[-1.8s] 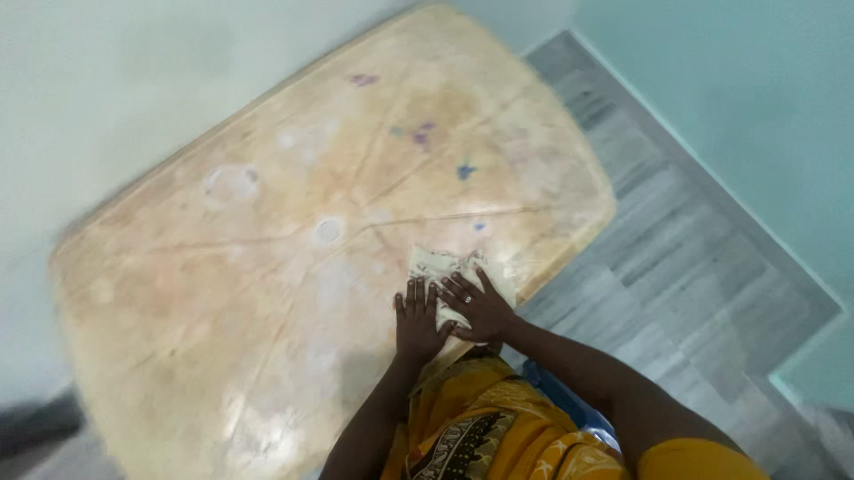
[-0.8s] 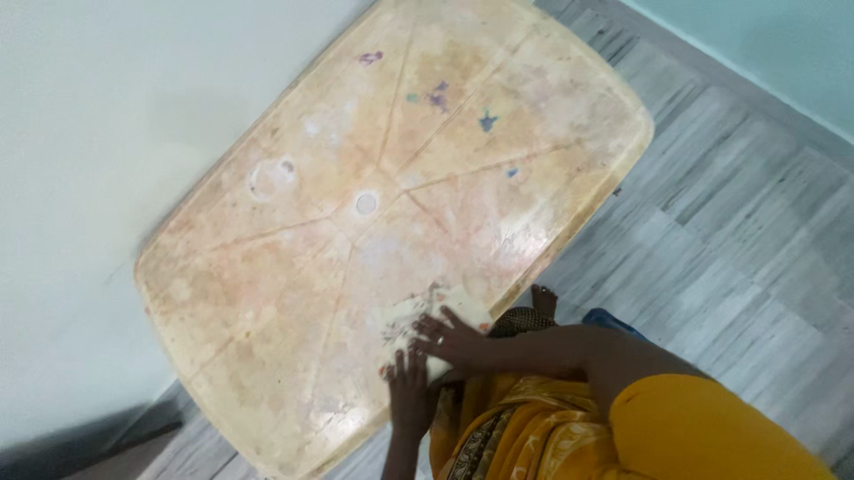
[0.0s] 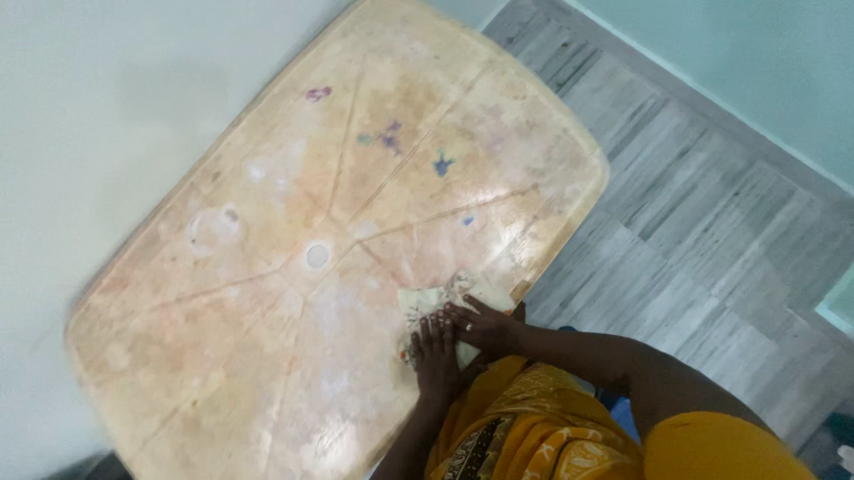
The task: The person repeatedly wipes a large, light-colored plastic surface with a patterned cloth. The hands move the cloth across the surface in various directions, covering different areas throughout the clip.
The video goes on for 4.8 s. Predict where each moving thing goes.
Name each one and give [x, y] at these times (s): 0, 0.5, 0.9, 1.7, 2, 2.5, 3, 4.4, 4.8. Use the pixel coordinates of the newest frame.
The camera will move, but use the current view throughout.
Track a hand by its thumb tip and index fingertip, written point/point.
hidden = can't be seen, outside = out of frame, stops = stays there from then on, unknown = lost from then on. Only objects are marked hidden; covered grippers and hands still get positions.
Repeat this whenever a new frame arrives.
cream floral cloth: [454, 317] [559, 124] [413, 198] [288, 476] [321, 286] [550, 94] [391, 131] [311, 131] [506, 26]
left hand: [485, 364]/[445, 318] [586, 158]/[563, 114] [430, 221]/[394, 194] outside [343, 305]/[296, 296] [560, 103]/[541, 66] [398, 141]/[372, 121] [324, 138]/[291, 132] [543, 29]/outside
right hand: [477, 365]/[448, 324] [562, 169]/[558, 124] [421, 233]/[398, 200] outside [335, 323]/[304, 293] [529, 117]/[549, 76] [385, 167]/[383, 124] [322, 161]/[303, 130] [506, 45]/outside

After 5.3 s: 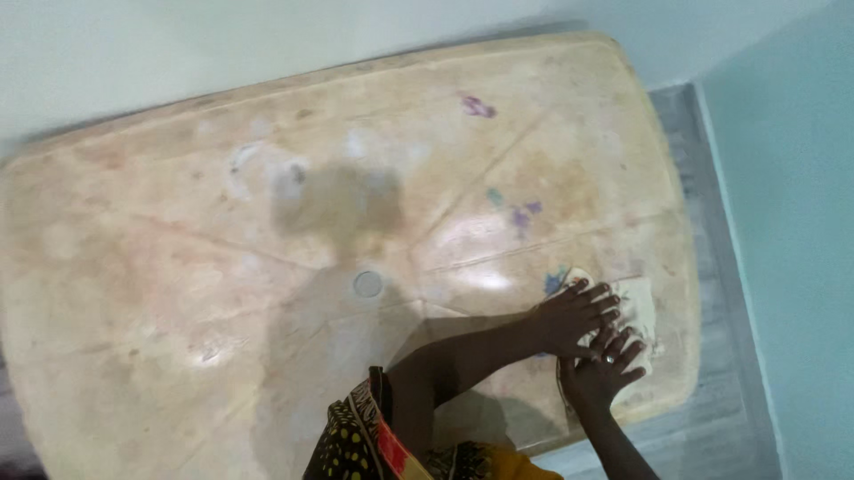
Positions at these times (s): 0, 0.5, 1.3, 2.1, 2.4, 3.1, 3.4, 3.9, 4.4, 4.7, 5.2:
cream floral cloth: [611, 327] [170, 170] [213, 374] [508, 374] [353, 380] [221, 278] [376, 314] [237, 415] [455, 181] [560, 250] [332, 391]
left hand: [595, 356]/[614, 311] [185, 189]/[150, 159] [240, 383]/[192, 379] [506, 407]/[490, 358] [367, 417]/[332, 383] [247, 306]/[202, 276] [390, 354]/[356, 313] [259, 434]/[211, 420] [455, 211]/[425, 171] [553, 283]/[543, 235] [338, 430]/[306, 390]
right hand: [563, 350]/[612, 327] [179, 223]/[172, 173] [247, 406]/[204, 380] [492, 421]/[491, 373] [370, 428]/[354, 377] [242, 330]/[223, 282] [380, 346]/[376, 306] [262, 453]/[231, 422] [438, 223]/[444, 179] [539, 279]/[557, 246] [327, 442]/[329, 390]

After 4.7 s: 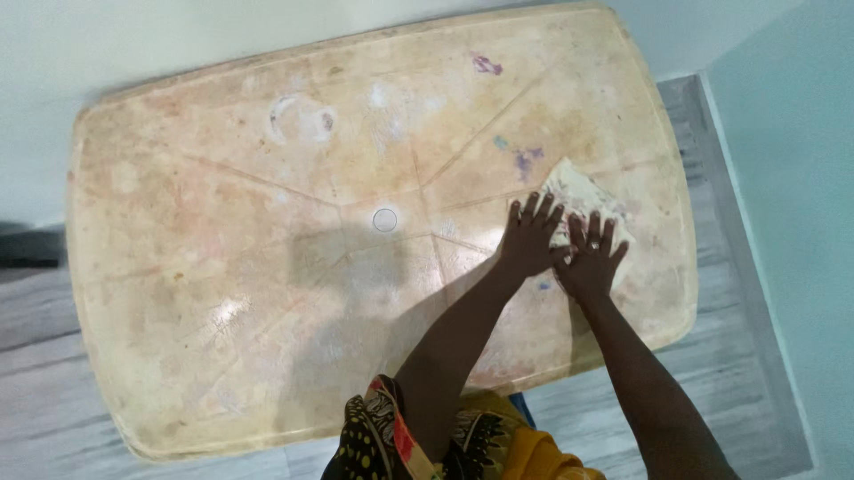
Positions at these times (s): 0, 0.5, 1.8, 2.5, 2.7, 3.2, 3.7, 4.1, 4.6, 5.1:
cream floral cloth: [576, 220] [361, 356] [681, 295] [591, 343] [509, 372] [287, 409] [450, 364] [502, 344] [312, 386] [209, 365]
left hand: [571, 253]/[559, 206] [367, 395]/[337, 355] [682, 326]/[700, 292] [595, 377]/[612, 346] [512, 410]/[520, 370] [306, 442]/[276, 405] [459, 407]/[458, 356] [511, 388]/[505, 336] [336, 393]/[297, 374] [221, 359]/[177, 356]
right hand: [558, 251]/[574, 217] [356, 405]/[358, 355] [653, 335]/[691, 298] [567, 380]/[601, 351] [497, 418]/[519, 373] [322, 441]/[293, 414] [471, 403]/[463, 368] [515, 393]/[506, 351] [340, 426]/[313, 384] [245, 407]/[210, 361]

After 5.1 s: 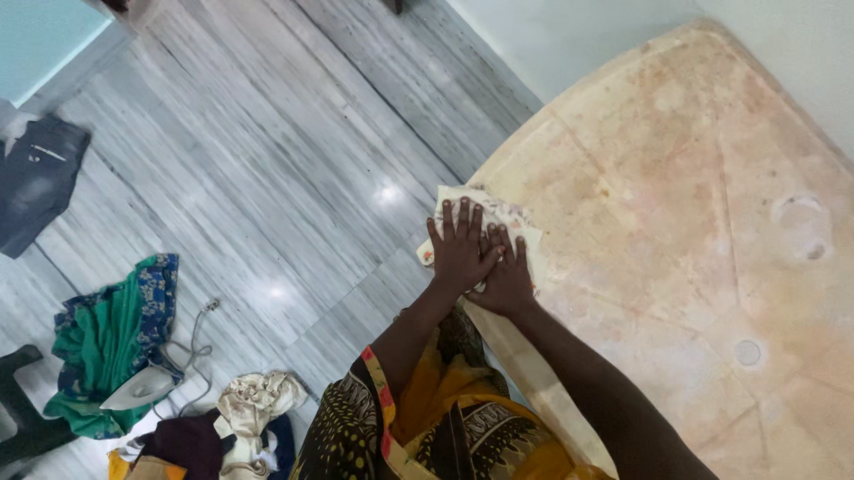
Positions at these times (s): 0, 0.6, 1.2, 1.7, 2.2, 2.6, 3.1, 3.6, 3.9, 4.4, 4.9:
cream floral cloth: [483, 237] [451, 281] [620, 446] [636, 442] [576, 353] [609, 173] [517, 128] [411, 248] [529, 329] [637, 408] [660, 414]
left hand: [501, 247]/[477, 205] [461, 291]/[425, 257] outside/[642, 448] outside/[655, 436] [558, 358]/[582, 336] [604, 179]/[624, 154] [494, 115]/[482, 100] [398, 263]/[378, 235] [520, 330]/[524, 291] [607, 399]/[633, 366] [629, 371]/[649, 365]
right hand: [461, 289]/[483, 233] [440, 334]/[442, 279] outside/[620, 457] outside/[650, 457] [539, 358]/[582, 335] [586, 172]/[629, 159] [475, 114]/[493, 96] [380, 281]/[390, 236] [511, 338]/[538, 304] [661, 386]/[686, 389] [708, 380]/[716, 383]

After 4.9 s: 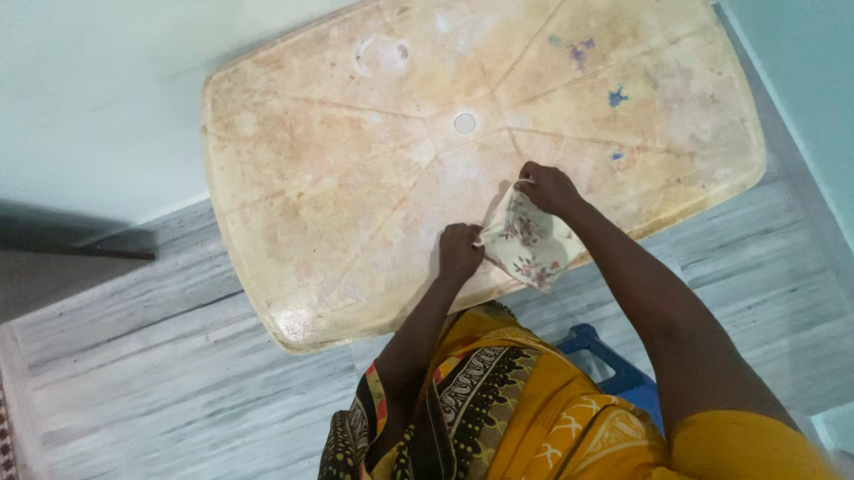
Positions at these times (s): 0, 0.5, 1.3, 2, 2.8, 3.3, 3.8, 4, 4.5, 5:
cream floral cloth: [528, 237] [471, 173] [475, 230] [457, 254] [683, 65] [578, 223] [413, 245] [424, 233] [453, 117] outside
left hand: [481, 243]/[482, 226] [436, 243]/[441, 221] [454, 258]/[454, 238] [446, 289]/[430, 261] [675, 105]/[674, 61] [561, 264]/[562, 223] [420, 285]/[393, 254] [427, 265]/[400, 240] [459, 127]/[437, 107] outside
right hand: [516, 185]/[525, 178] [511, 213]/[523, 202] [539, 252]/[545, 245] [453, 282]/[450, 244] [672, 95]/[701, 58] [563, 248]/[587, 215] [431, 282]/[424, 243] [448, 251]/[452, 215] [470, 114]/[465, 82] outside

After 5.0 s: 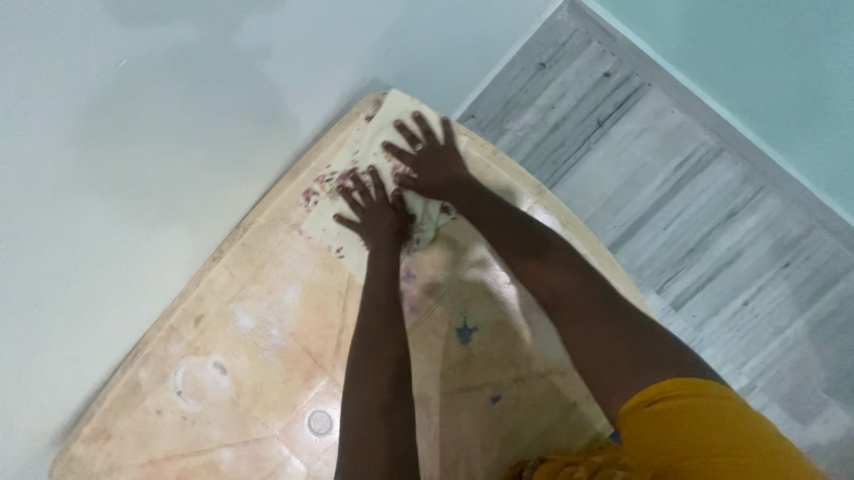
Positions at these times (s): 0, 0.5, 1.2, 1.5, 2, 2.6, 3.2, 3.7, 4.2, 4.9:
cream floral cloth: [380, 180] [522, 268] outside [250, 362] [488, 273] [469, 448] outside outside [574, 465] outside
left hand: [397, 189]/[370, 168] [540, 282]/[532, 246] outside [255, 355]/[218, 347] [525, 273]/[506, 236] [478, 462]/[456, 425] outside outside outside/[571, 471] outside
right hand: [396, 180]/[388, 144] [551, 270]/[556, 231] outside [257, 351]/[232, 320] [534, 262]/[546, 243] [481, 456]/[471, 421] outside outside/[514, 468] outside/[576, 458] outside

